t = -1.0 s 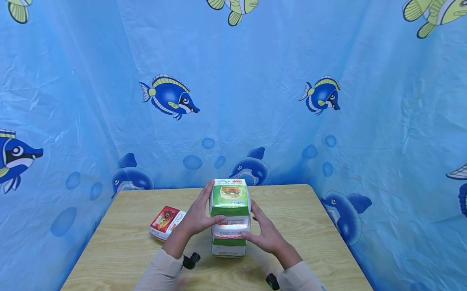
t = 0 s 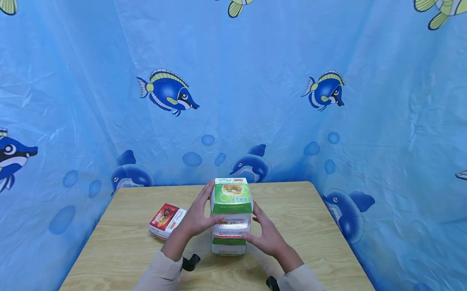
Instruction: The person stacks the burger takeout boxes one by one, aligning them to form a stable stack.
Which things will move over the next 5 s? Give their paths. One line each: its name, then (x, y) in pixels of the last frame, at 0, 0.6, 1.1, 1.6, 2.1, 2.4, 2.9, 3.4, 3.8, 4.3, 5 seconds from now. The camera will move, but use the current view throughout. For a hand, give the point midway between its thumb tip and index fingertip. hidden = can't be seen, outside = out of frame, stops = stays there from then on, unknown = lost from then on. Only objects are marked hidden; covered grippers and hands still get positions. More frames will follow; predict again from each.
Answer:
red and white burger box: (167, 220) (167, 220) (167, 220) (167, 220) (167, 220) (167, 220) (167, 220) (167, 220) (173, 222) (180, 226) (179, 219)
left hand: (223, 198) (224, 201) (223, 203) (221, 203) (209, 209) (196, 209) (182, 207) (169, 205) (167, 209) (178, 220) (171, 221)
right hand: (249, 215) (249, 219) (251, 219) (252, 219) (257, 220) (259, 223) (265, 224) (265, 224) (264, 220) (263, 215) (265, 214)

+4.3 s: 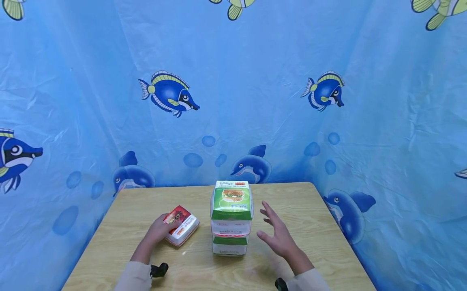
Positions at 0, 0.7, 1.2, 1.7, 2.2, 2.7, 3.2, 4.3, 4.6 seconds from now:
red and white burger box: (180, 225) (179, 218) (187, 222) (184, 220) (184, 217) (185, 216) (187, 211) (173, 179) (173, 169)
left hand: (179, 220) (172, 221) (180, 217) (182, 222) (183, 218) (186, 217) (183, 206) (165, 167) (166, 156)
right hand: (263, 215) (264, 214) (264, 210) (263, 210) (265, 210) (264, 211) (264, 209) (261, 197) (259, 195)

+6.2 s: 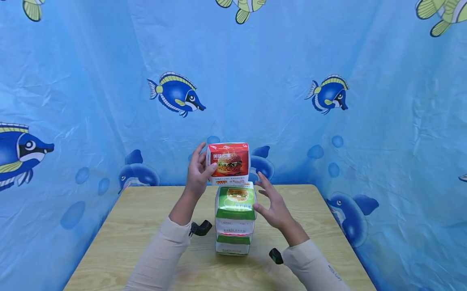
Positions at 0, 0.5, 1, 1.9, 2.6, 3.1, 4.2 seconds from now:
red and white burger box: (228, 163) (237, 172) (237, 176) (239, 180) stops
left hand: (213, 152) (225, 162) (225, 167) (226, 170) (226, 168) (225, 166) (222, 168)
right hand: (259, 188) (260, 189) (260, 195) (262, 197) (264, 198) (264, 200) (265, 196)

